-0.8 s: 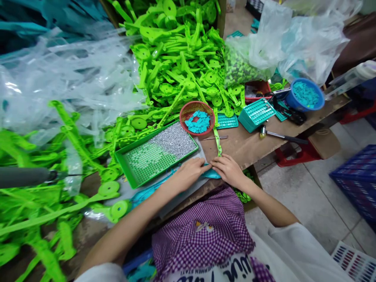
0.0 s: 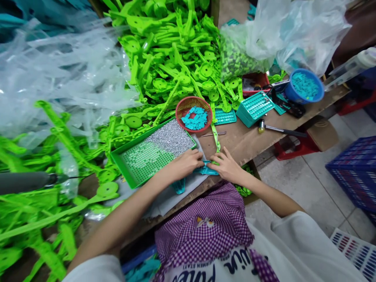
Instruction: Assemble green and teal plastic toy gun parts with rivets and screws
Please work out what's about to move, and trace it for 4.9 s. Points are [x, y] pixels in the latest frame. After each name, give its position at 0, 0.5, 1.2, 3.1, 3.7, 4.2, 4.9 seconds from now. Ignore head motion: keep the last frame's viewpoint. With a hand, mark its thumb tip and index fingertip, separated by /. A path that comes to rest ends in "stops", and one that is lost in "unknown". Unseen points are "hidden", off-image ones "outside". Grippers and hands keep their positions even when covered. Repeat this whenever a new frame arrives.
translucent white plastic strip: hidden hidden hidden [228, 133] [228, 139] [225, 141] [225, 139]
left hand: [198, 165]/[203, 167] [200, 165]/[203, 167] [214, 159]/[218, 151] unknown
right hand: [214, 168]/[206, 166] [212, 171]/[206, 166] [224, 137]/[219, 136] [234, 144]/[236, 143] [225, 156]/[226, 152] [222, 155]/[224, 151] [222, 154]/[224, 151]

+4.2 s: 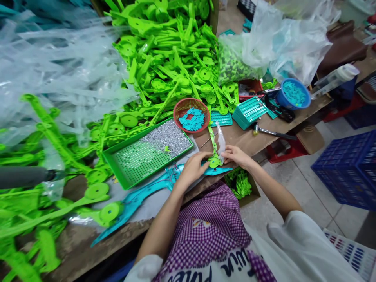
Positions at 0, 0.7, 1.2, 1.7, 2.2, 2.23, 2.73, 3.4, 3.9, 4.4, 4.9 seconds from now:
green plastic lever arm with round end: [214, 146] [214, 146] [213, 147] [214, 146] [214, 147] [214, 147] [214, 147] [215, 148] [216, 162] [214, 147] [213, 132]
translucent white plastic strip: [221, 142] [221, 140] [218, 141] [219, 147] [219, 147] [219, 147] [218, 147] [219, 150] [207, 150] [173, 149] [173, 149]
left hand: [208, 163]/[213, 155] [208, 165]/[214, 160] [208, 163]/[214, 161] [208, 164]/[214, 163] stops
right hand: [219, 155]/[220, 152] [218, 154]/[221, 152] [216, 157]/[222, 152] [216, 136]/[215, 127] [214, 133]/[213, 124] [215, 133]/[213, 124] [214, 133]/[212, 125] [211, 132]/[211, 135] [198, 123]/[191, 118] [153, 155]/[152, 154] [126, 130]/[127, 134]

